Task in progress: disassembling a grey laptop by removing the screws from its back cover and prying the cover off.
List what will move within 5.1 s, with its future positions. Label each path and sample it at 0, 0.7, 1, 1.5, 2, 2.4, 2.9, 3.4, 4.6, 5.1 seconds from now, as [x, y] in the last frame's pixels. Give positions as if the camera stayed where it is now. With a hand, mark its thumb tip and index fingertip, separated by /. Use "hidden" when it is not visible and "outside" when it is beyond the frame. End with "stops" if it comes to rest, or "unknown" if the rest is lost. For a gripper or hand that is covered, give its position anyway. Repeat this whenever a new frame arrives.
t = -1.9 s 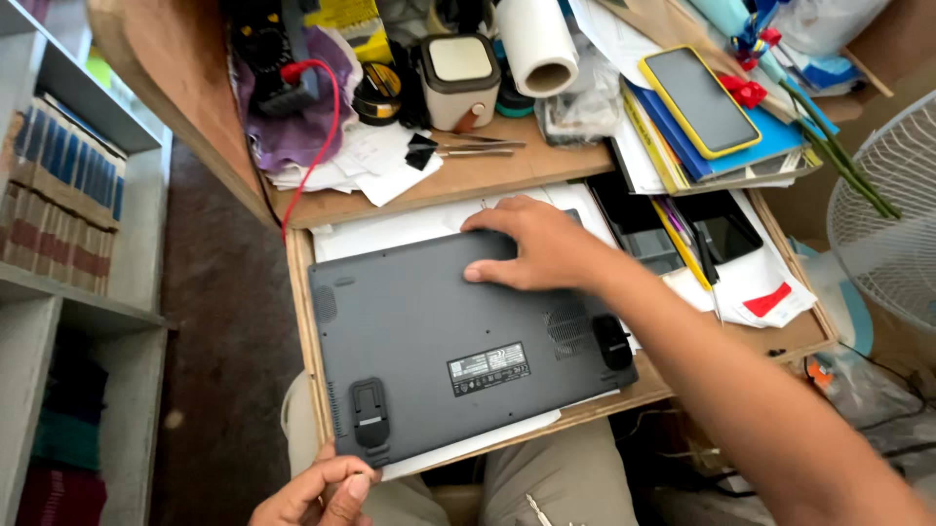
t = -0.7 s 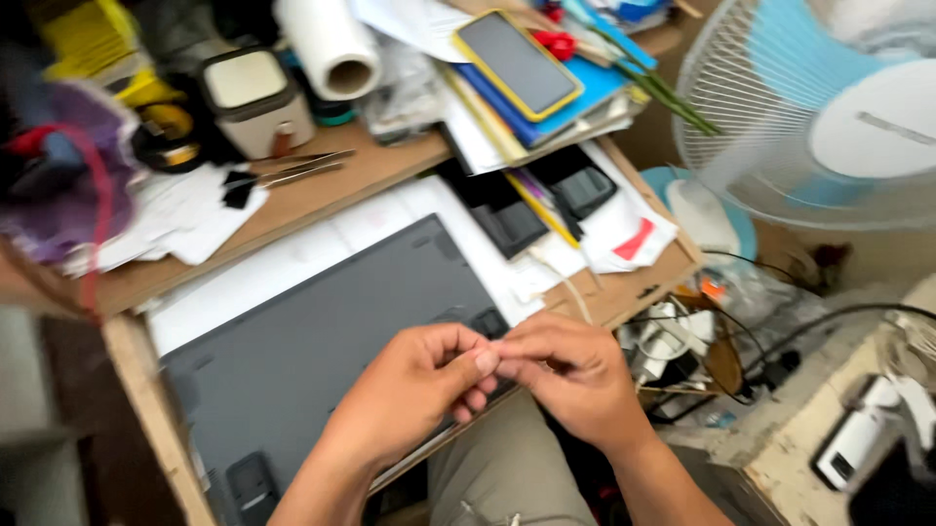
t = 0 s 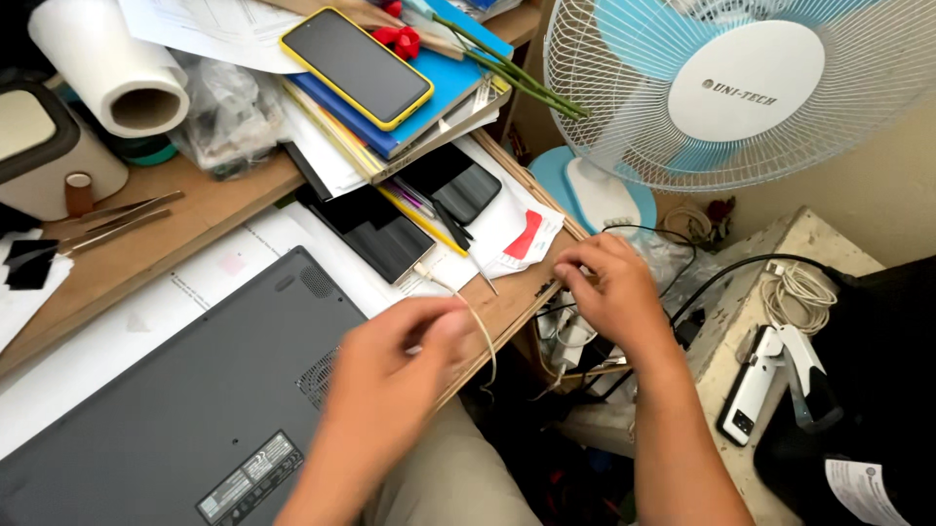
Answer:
grey laptop: [190, 416] [190, 416] [190, 416] [190, 416] [190, 416] [190, 416] [190, 416] [204, 473] [165, 460] [181, 449]
grey laptop back cover: [190, 416] [190, 416] [190, 416] [190, 416] [190, 416] [190, 416] [190, 416] [204, 473] [157, 453] [173, 442]
left hand: [459, 322]/[473, 322] outside outside outside outside outside outside outside outside outside
right hand: [560, 267]/[557, 271] [573, 257]/[568, 250] [407, 398]/[382, 360] [384, 419]/[355, 380] [356, 438]/[347, 433] [337, 451]/[317, 406] [391, 385]/[368, 345] [385, 387]/[379, 387] [314, 295]/[314, 304] [320, 291]/[323, 305]

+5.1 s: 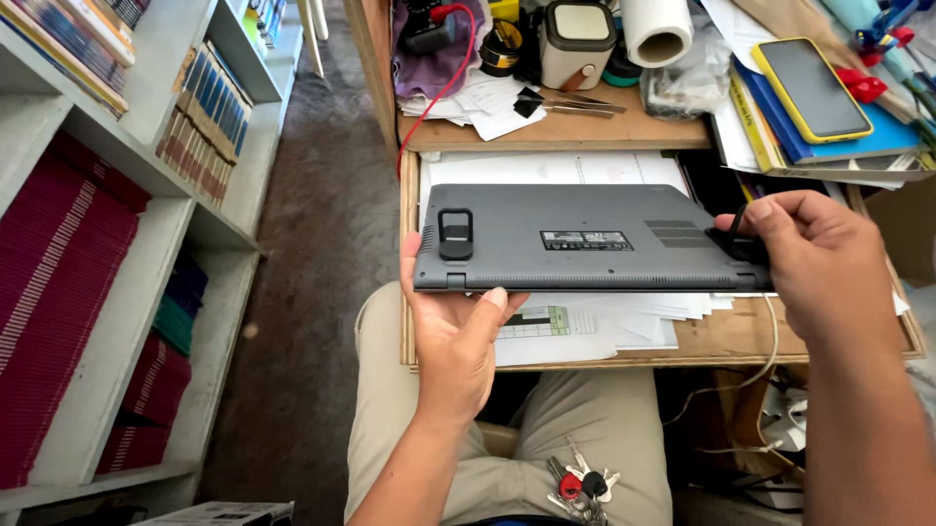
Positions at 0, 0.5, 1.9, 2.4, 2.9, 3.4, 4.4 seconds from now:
grey laptop: [582, 243] [577, 236] [559, 231] [556, 232] [562, 229] stops
grey laptop back cover: [582, 235] [577, 230] [560, 226] [557, 227] [563, 226] stops
left hand: [498, 294]/[422, 235] [487, 281]/[411, 232] [467, 260]/[403, 223] [468, 265]/[404, 224] [433, 293]/[411, 226] [414, 290]/[411, 227] [435, 285]/[410, 233]
right hand: [758, 202]/[742, 214] [755, 206]/[733, 218] [740, 298]/[696, 300] [719, 294]/[693, 301] [659, 290]/[560, 259] [631, 292]/[569, 269] [551, 272]/[518, 248]

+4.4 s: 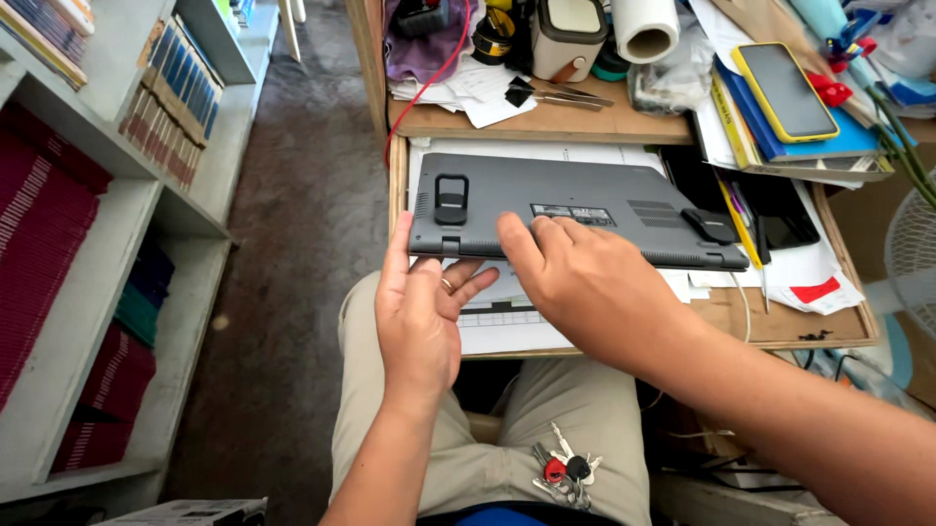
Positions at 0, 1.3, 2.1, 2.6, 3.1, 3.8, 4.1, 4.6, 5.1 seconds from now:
grey laptop: [563, 213] [555, 249] [550, 246] [552, 239] [553, 237] [553, 236] [554, 235] [557, 243] [551, 251]
grey laptop back cover: [563, 209] [556, 246] [551, 243] [552, 237] [553, 234] [553, 233] [554, 233] [558, 241] [551, 251]
left hand: [434, 267]/[406, 215] [416, 323]/[399, 276] [413, 313]/[398, 267] [414, 300]/[393, 259] [421, 303]/[402, 260] [423, 307]/[407, 265] [426, 306]/[407, 263] [418, 314]/[400, 274] [452, 343]/[438, 303]
right hand: [550, 254]/[519, 229] [635, 322]/[623, 302] [732, 306]/[718, 289] [705, 315]/[727, 314] [696, 322]/[699, 320] [677, 329]/[688, 328] [679, 323]/[678, 319] [675, 311]/[658, 297] [475, 344]/[473, 321]

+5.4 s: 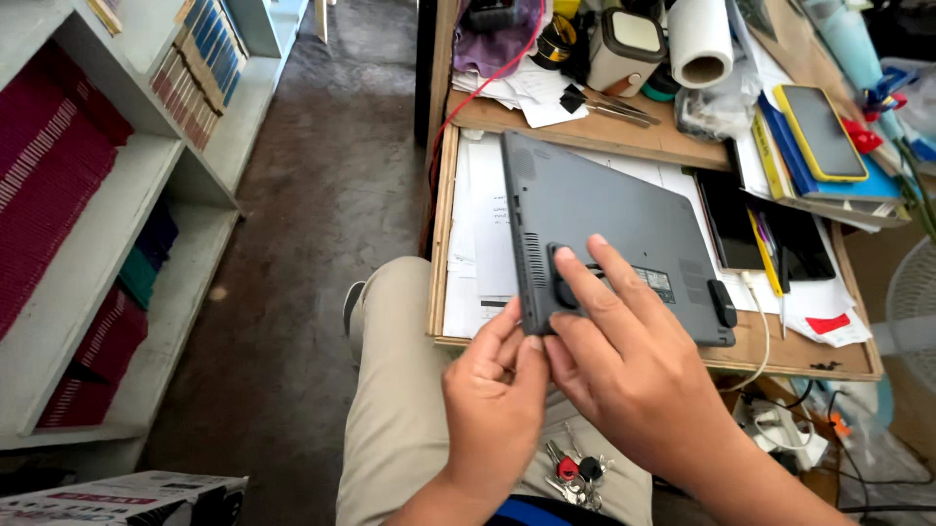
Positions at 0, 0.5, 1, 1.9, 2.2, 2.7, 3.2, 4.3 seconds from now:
grey laptop: [611, 245] [619, 255] [624, 268] [609, 274] [619, 275] [615, 276] [599, 273] [594, 267]
grey laptop back cover: [611, 245] [619, 255] [623, 268] [609, 271] [618, 272] [614, 274] [599, 271] [594, 267]
left hand: [536, 340]/[524, 297] [549, 351]/[538, 306] [540, 345]/[533, 312] [484, 325]/[494, 316] [468, 321]/[478, 310] [458, 325]/[470, 314] [447, 327]/[460, 311] [439, 308]/[457, 244]
right hand: [553, 340]/[568, 331] [578, 347]/[605, 374] [551, 383]/[540, 356] [777, 331]/[814, 293] [759, 328]/[795, 285] [755, 325]/[793, 288] [736, 323]/[768, 295] [704, 356]/[737, 318]

